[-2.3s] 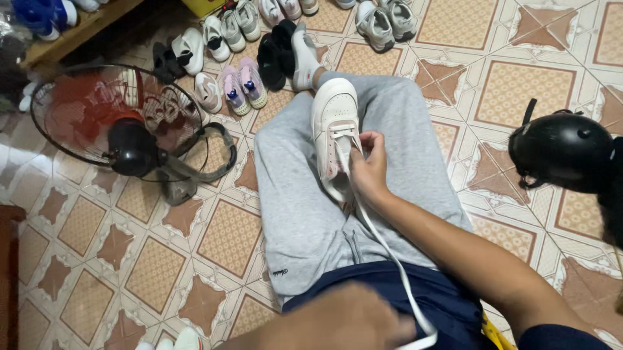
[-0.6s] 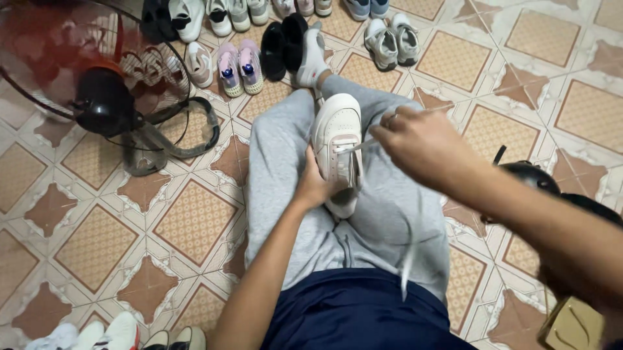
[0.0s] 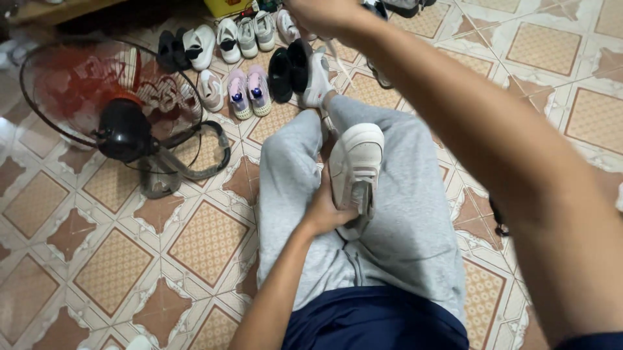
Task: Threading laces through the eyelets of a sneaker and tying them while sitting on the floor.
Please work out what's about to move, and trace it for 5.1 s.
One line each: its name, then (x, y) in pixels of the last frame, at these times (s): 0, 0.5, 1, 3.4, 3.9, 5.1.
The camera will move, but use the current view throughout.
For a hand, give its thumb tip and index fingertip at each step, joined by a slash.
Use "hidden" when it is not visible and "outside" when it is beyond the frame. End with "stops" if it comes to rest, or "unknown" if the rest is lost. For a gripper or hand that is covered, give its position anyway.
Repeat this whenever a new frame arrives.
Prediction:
white and pink sneaker: (357, 178) (333, 167) (330, 161) (344, 163) (356, 172) (362, 180)
white shoelace: (338, 60) (325, 154) (332, 153) (408, 179) (386, 176) hidden
left hand: (366, 208)/(333, 151) (337, 178)/(315, 163) (350, 181)/(323, 167) (337, 167)/(342, 161) (349, 188)/(347, 171) (350, 180)/(357, 176)
right hand: (277, 13)/(283, 23) (348, 151)/(351, 152) (346, 191)/(347, 166) unknown

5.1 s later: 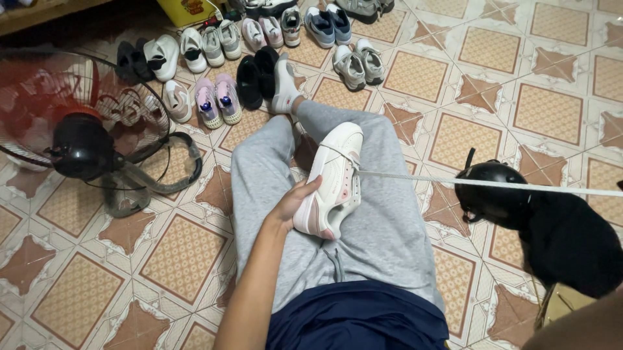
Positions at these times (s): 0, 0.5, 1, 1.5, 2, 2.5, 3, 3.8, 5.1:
white and pink sneaker: (330, 181) (332, 185) (334, 185) (340, 187) (341, 184) (343, 184) (343, 184) (341, 184) (326, 174)
white shoelace: hidden hidden (441, 198) (374, 185) (363, 178) (363, 180) (365, 182) (365, 189) (370, 191)
left hand: (318, 181)/(325, 178) (321, 183)/(326, 179) (323, 184)/(327, 177) (328, 196)/(331, 177) (331, 199)/(332, 176) (335, 205)/(333, 174) (335, 205)/(333, 174) (330, 204)/(333, 180) (316, 194)/(315, 171)

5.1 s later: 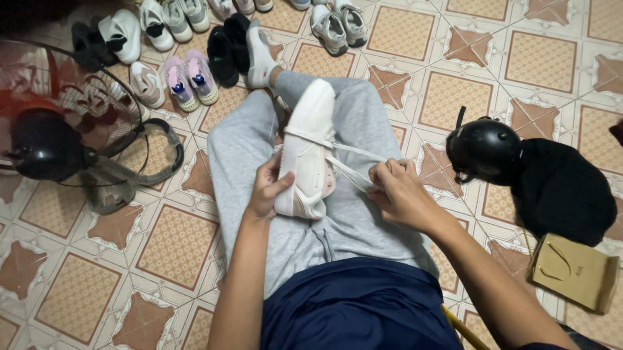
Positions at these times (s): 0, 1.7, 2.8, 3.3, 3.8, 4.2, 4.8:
white and pink sneaker: (307, 151) (298, 144) hidden hidden hidden (238, 154) (254, 165)
white shoelace: (356, 163) (346, 160) (318, 147) (341, 144) (338, 169) (336, 172) (354, 191)
right hand: (372, 198)/(374, 183) (352, 179)/(345, 184) (328, 168)/(322, 164) (346, 170)/(348, 174) (380, 188)/(383, 196) (424, 198)/(426, 212) (449, 207)/(451, 222)

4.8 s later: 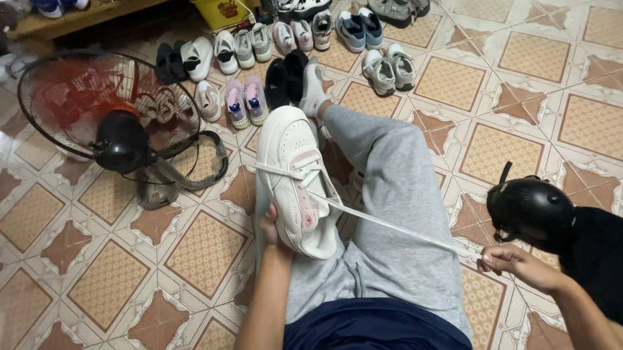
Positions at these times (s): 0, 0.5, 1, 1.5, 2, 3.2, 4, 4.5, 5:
white and pink sneaker: (297, 182) (355, 197) (372, 220) (369, 216) (392, 214) (363, 220) (364, 223) (354, 216) (340, 202)
white shoelace: (385, 224) (380, 195) (393, 190) (394, 184) (410, 186) (400, 208) (398, 208) (402, 198) (380, 186)
left hand: (275, 210)/(294, 181) (337, 202)/(330, 171) (358, 214)/(354, 198) (361, 208)/(353, 185) (410, 211)/(386, 185) (322, 183)/(331, 178) (333, 185)/(342, 185) (336, 198)/(348, 202) (330, 198)/(342, 201)
right hand: (485, 258)/(485, 275) (424, 210)/(422, 199) (401, 202)/(403, 197) (419, 185)/(416, 174) (439, 217)/(437, 205) (495, 250)/(480, 229) (440, 228)/(437, 223) (441, 216)/(440, 211) (420, 207)/(418, 199)

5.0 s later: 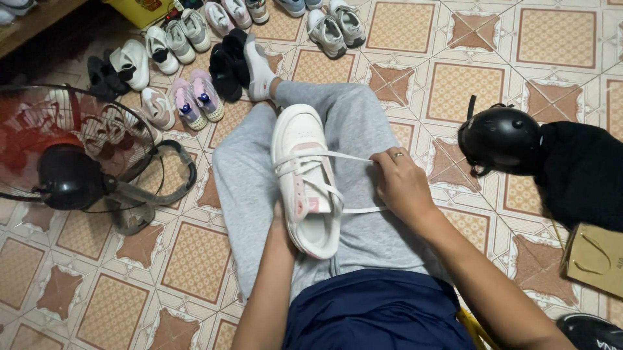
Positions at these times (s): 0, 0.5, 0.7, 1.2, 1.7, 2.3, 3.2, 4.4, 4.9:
white shoelace: (336, 157) (336, 157) (337, 159) (327, 161) (317, 172) (320, 173) (312, 177) (308, 181) (304, 178)
left hand: (295, 180)/(309, 179) (282, 195)/(295, 192) (280, 196)/(293, 192) (277, 198)/(290, 194) (275, 199)/(289, 194) (271, 203)/(286, 196) (267, 202)/(282, 192) (259, 174)/(280, 157) (256, 175)/(281, 155)
right hand: (379, 168)/(375, 161) (385, 152)/(382, 151) (386, 148)/(383, 147) (373, 137)/(370, 135) (332, 154)/(337, 154) (336, 156)/(344, 156) (322, 173)/(326, 159) (325, 181)/(325, 177) (324, 173)/(323, 175)

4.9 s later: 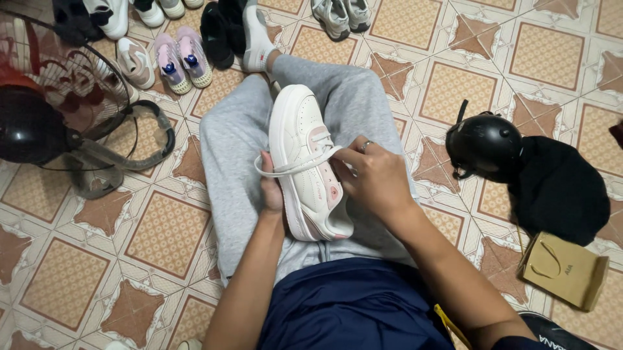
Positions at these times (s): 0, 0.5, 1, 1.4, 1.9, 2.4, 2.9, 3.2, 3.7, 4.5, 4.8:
white shoelace: (314, 161) (313, 161) (314, 158) (317, 158) (336, 157) (354, 162) (371, 160) (383, 161) (343, 180) (324, 171) (320, 174)
left hand: (260, 153)/(287, 134) (276, 160)/(298, 144) (294, 155)/(300, 138) (295, 152)/(308, 139) (303, 150)/(307, 142) (303, 138)/(310, 138) (300, 151)/(303, 140) (299, 150)/(297, 141) (296, 162)/(273, 140) (329, 181)/(276, 146) (327, 174)/(273, 145)
right hand: (336, 159)/(335, 160) (337, 152)/(336, 160) (339, 155)/(338, 159) (345, 164)/(347, 163) (352, 173)/(354, 176) (379, 173)/(385, 179) (429, 167)/(443, 171) (462, 173)/(480, 175) (403, 284)/(391, 266) (330, 162)/(326, 171) (335, 168)/(337, 183)

